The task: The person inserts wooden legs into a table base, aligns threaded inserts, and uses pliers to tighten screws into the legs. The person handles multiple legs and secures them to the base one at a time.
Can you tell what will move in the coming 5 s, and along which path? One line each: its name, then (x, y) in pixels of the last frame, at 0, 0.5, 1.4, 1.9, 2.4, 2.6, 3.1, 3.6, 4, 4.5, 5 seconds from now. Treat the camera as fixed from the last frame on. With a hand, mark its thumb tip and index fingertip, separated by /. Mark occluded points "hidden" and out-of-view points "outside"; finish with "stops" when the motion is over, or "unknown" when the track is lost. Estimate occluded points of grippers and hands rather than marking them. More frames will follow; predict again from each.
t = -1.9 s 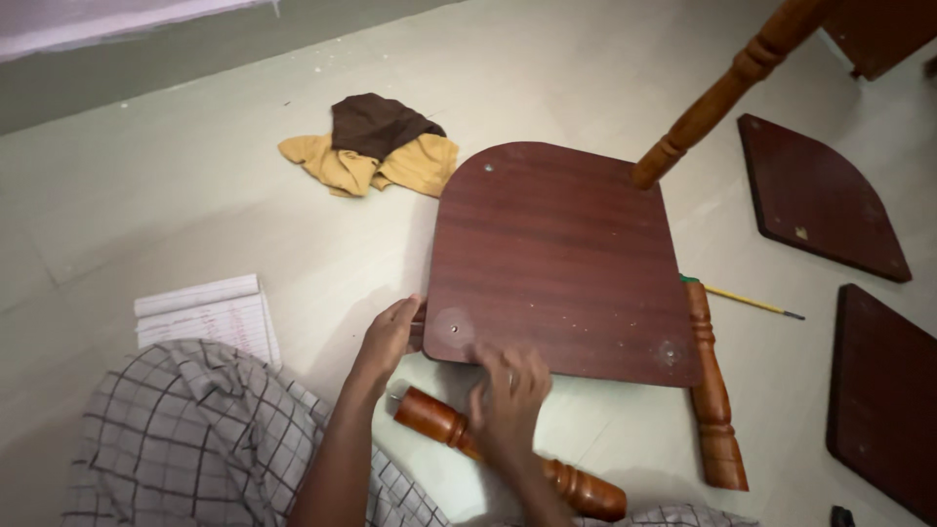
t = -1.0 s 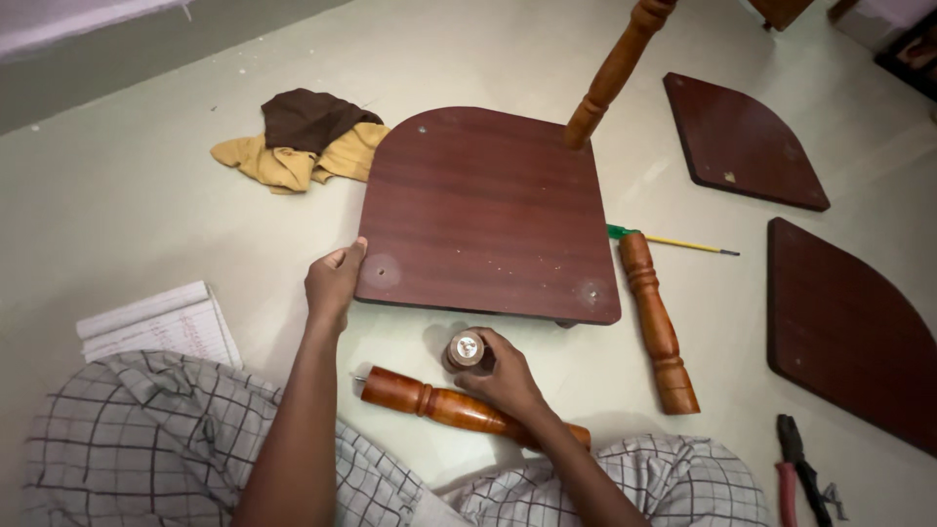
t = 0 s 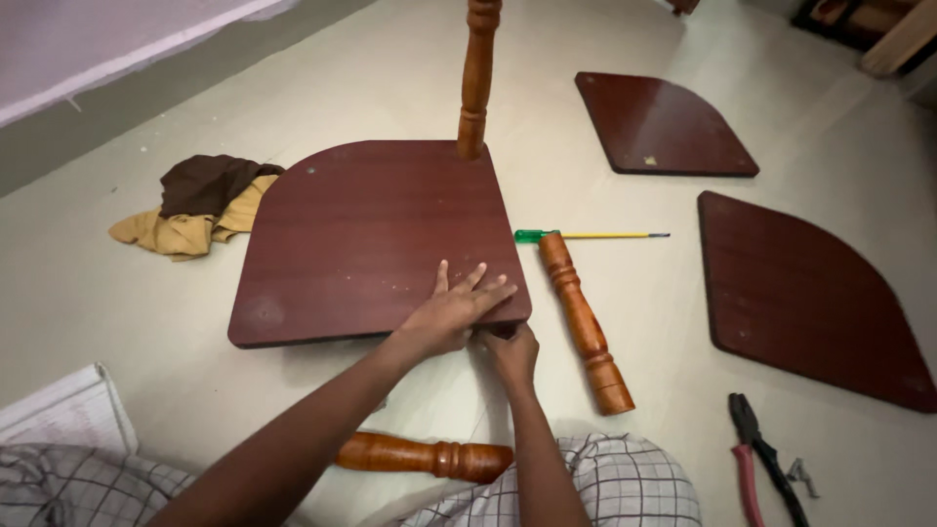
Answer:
wooden table base panel with one attached leg: (381, 244) (389, 241) (383, 247) (359, 248) stops
short wooden leg with bolt: hidden hidden hidden (341, 384) (329, 389) (325, 388) (323, 382) (350, 375) hidden hidden hidden
short wooden leg with bolt: (498, 331) (488, 343) (483, 350) (388, 379) (379, 373) (377, 378) (371, 383) (392, 375) (352, 389) (347, 436) (304, 389)
left hand: (468, 325)/(512, 287) (480, 324)/(514, 279) (466, 329)/(489, 305) (363, 409)/(362, 367) (370, 394)/(378, 368) (371, 378)/(384, 361) (369, 378)/(382, 359) (393, 402)/(389, 362) (376, 424)/(349, 340) (363, 403)/(369, 391) (332, 410)/(339, 376)
right hand: (481, 335)/(494, 319) (470, 360)/(484, 333) (465, 366)/(488, 348) (386, 410)/(392, 367) (383, 388)/(398, 341) (385, 383)/(393, 353) (383, 383)/(386, 364) (394, 393)/(401, 352) (368, 385)/(403, 355) (401, 432)/(398, 462) (361, 375)/(367, 371)

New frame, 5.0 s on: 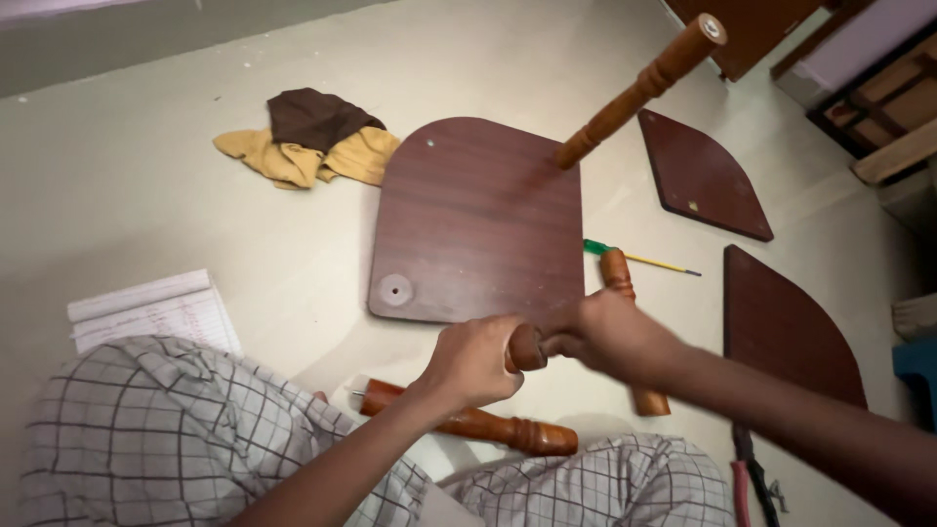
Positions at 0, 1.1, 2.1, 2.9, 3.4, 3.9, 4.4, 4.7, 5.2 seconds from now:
short wooden leg with bolt: (523, 348) (528, 356) (543, 409) (544, 460) (563, 434) (551, 460) (563, 432) (555, 474) (565, 421)
left hand: (510, 370)/(520, 343) (520, 397)/(528, 360) (539, 445)/(539, 413) (534, 486)/(564, 482) (555, 475)/(559, 453) (555, 493)/(579, 483) (562, 480)/(566, 462) (542, 502)/(572, 514) (563, 482)/(563, 455)
right hand: (554, 346)/(548, 344) (572, 349)/(555, 343) (567, 413)/(577, 400) (598, 438)/(586, 429) (614, 427)/(603, 427) (606, 434)/(599, 423) (600, 432)/(594, 418) (630, 454)/(607, 430) (606, 429)/(611, 410)

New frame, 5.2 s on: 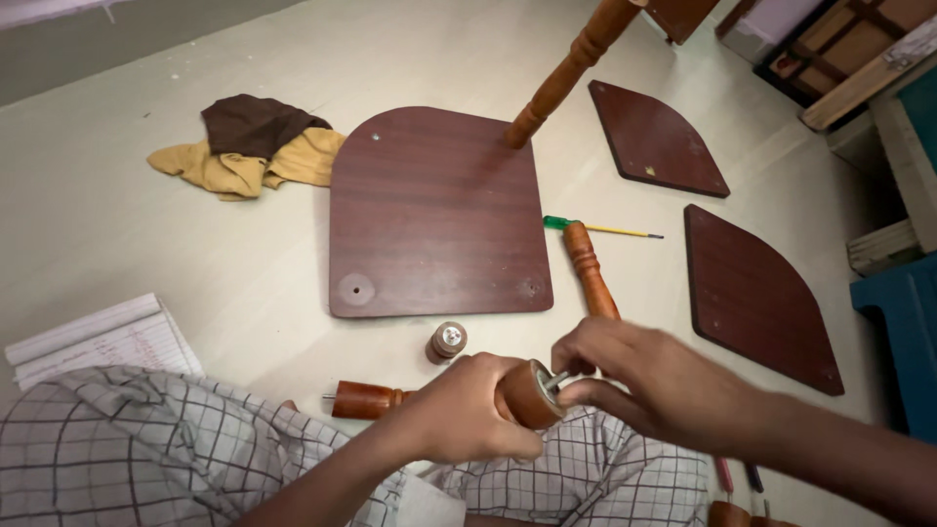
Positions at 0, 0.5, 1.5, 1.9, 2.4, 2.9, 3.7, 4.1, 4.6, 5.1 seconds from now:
short wooden leg with bolt: (526, 395) (534, 391) (512, 390) (486, 412) (501, 344) (459, 393) (527, 339) (561, 327) stops
pliers with red and black handles: (736, 471) (736, 471) (736, 471) (736, 471) (736, 471) (736, 471) (736, 471) (779, 363) (772, 311) (658, 290)
left hand: (528, 454)/(528, 427) (528, 422)/(530, 378) (524, 446)/(536, 422) (463, 448)/(498, 448) (508, 390)/(506, 354) (432, 433)/(476, 433) (545, 364)/(534, 325) (573, 349)/(565, 316) (578, 342)/(559, 308) (576, 339)/(560, 306)
right hand: (564, 398)/(570, 378) (568, 378)/(591, 396) (558, 381)/(557, 361) (543, 370)/(533, 362) (539, 330)/(546, 337) (509, 351)/(497, 341) (705, 379)/(717, 380) (710, 413)/(722, 411) (697, 399)/(690, 363) (628, 357)/(624, 337)

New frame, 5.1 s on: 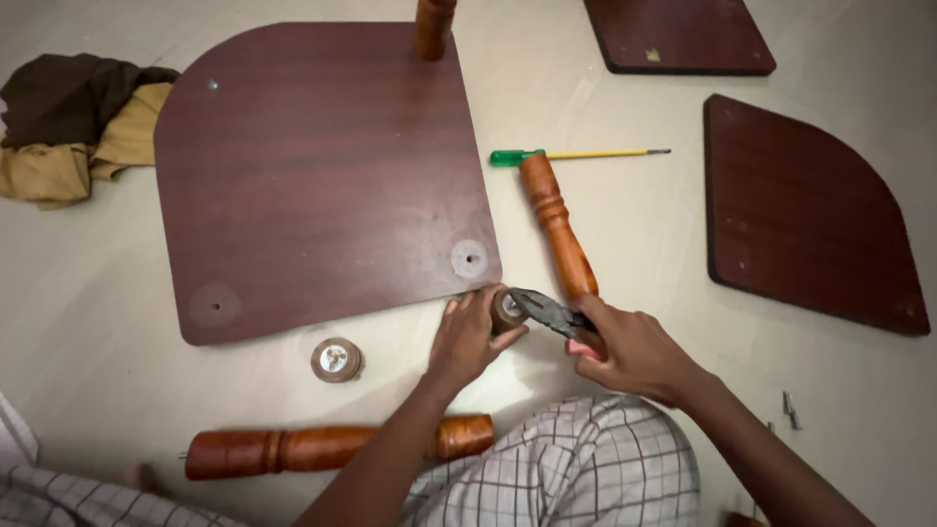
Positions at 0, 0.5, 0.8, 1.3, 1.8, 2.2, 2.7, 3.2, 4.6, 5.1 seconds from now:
short wooden leg with bolt: (337, 360) (337, 360) (337, 360) (337, 360) (337, 360) (337, 360) (337, 360) (337, 360) (351, 374) (346, 373)
short wooden leg with bolt: (508, 309) (509, 304) (510, 304) (511, 309) (515, 305) (512, 306) (513, 307) (496, 308) (396, 368) (392, 368)
pliers with red and black handles: (568, 324) (574, 290) (562, 286) (556, 303) (567, 286) (542, 318) (562, 283) (675, 341) (629, 396) (629, 396)
left hand: (525, 329)/(503, 285) (522, 328)/(500, 284) (522, 328)/(500, 283) (524, 329)/(500, 284) (523, 330)/(502, 287) (523, 330)/(501, 288) (525, 332)/(500, 288) (520, 315)/(498, 287) (360, 369)/(364, 337) (362, 371)/(364, 341)
right hand: (585, 360)/(584, 327) (576, 326)/(580, 288) (574, 319)/(575, 280) (578, 320)/(584, 293) (569, 323)/(575, 292) (561, 327)/(568, 296) (570, 320)/(571, 291) (652, 332)/(685, 338) (387, 369)/(384, 338) (380, 367)/(383, 339)

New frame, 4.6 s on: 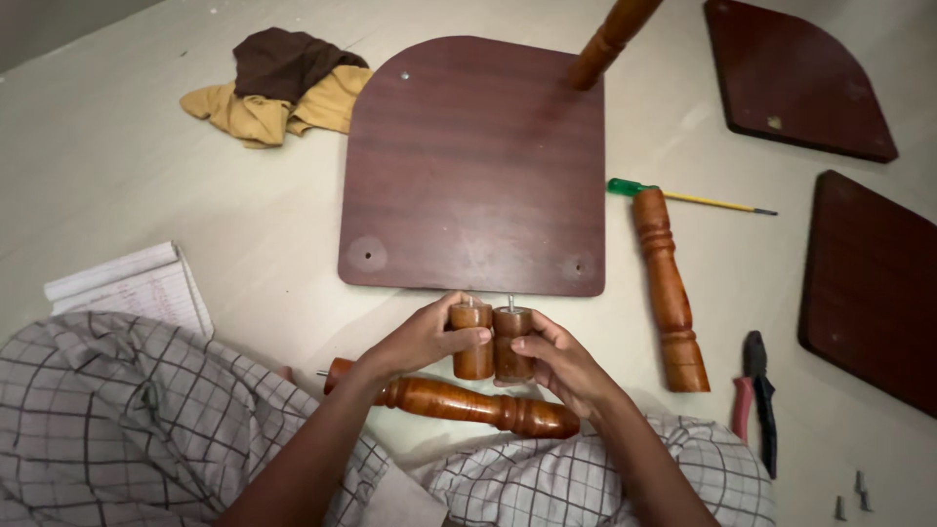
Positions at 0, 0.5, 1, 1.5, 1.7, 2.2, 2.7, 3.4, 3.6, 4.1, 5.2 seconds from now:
short wooden leg with bolt: (471, 341) (469, 340) (462, 319) (466, 316) (466, 320) stops
short wooden leg with bolt: (512, 346) (508, 344) (499, 337) (504, 322) (503, 322) (493, 327) (502, 355) (500, 524) (538, 436) (517, 435) (513, 456)
left hand: (488, 336)/(485, 313) (489, 339)/(485, 316) (472, 345)/(466, 301) (474, 349)/(468, 305) (478, 352)/(465, 293) (475, 358)/(480, 303) (510, 406)/(514, 334) outside (538, 496)/(549, 432) (528, 497)/(541, 402) (528, 491)/(534, 423)
right hand: (511, 342)/(501, 318) (505, 339)/(498, 319) (497, 349)/(504, 312) (492, 345)/(500, 299) (489, 348)/(502, 295) (506, 356)/(503, 309) (532, 354)/(535, 355) (579, 513)/(563, 517) (588, 443)/(597, 453) (579, 467)/(585, 440) (554, 484)/(573, 480)

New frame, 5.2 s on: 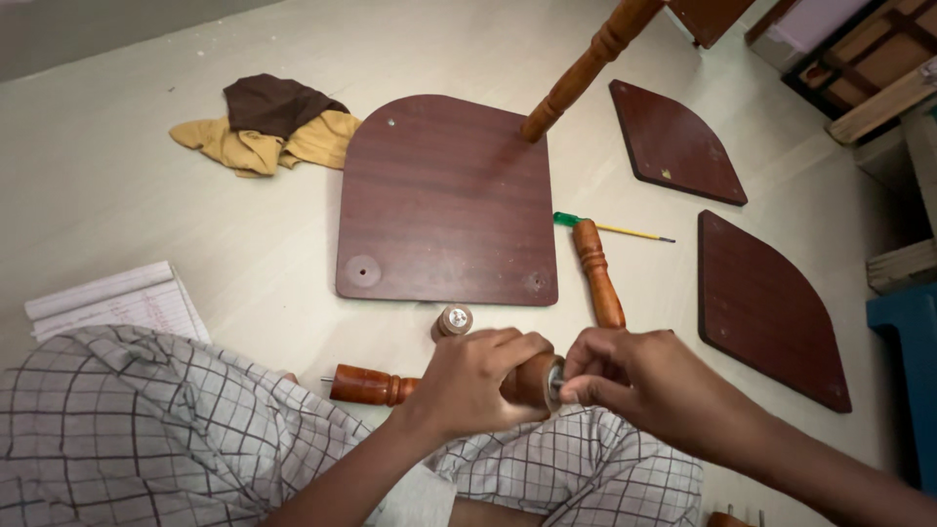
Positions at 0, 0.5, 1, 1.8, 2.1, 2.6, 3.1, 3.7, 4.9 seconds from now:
short wooden leg with bolt: (531, 382) (537, 379) (538, 381) (535, 400) (527, 381) (524, 372) (530, 382) (531, 388) (570, 316)
pliers with red and black handles: (684, 343) (684, 343) (684, 343) (684, 343) (684, 343) (684, 343) (684, 343) (684, 343) (615, 313)
left hand: (544, 407)/(544, 357) (539, 404)/(540, 360) (542, 390)/(546, 350) (554, 432)/(552, 385) (547, 419)/(546, 379) (531, 415)/(545, 381) (534, 424)/(556, 402) (537, 423)/(542, 399) (589, 324)/(574, 304)
right hand: (566, 390)/(576, 391) (579, 390)/(577, 390) (562, 387)/(563, 421) (568, 410)/(573, 403) (559, 374)/(558, 377) (565, 367)/(551, 356) (560, 370)/(546, 366) (564, 381)/(568, 376) (618, 328)/(627, 320)

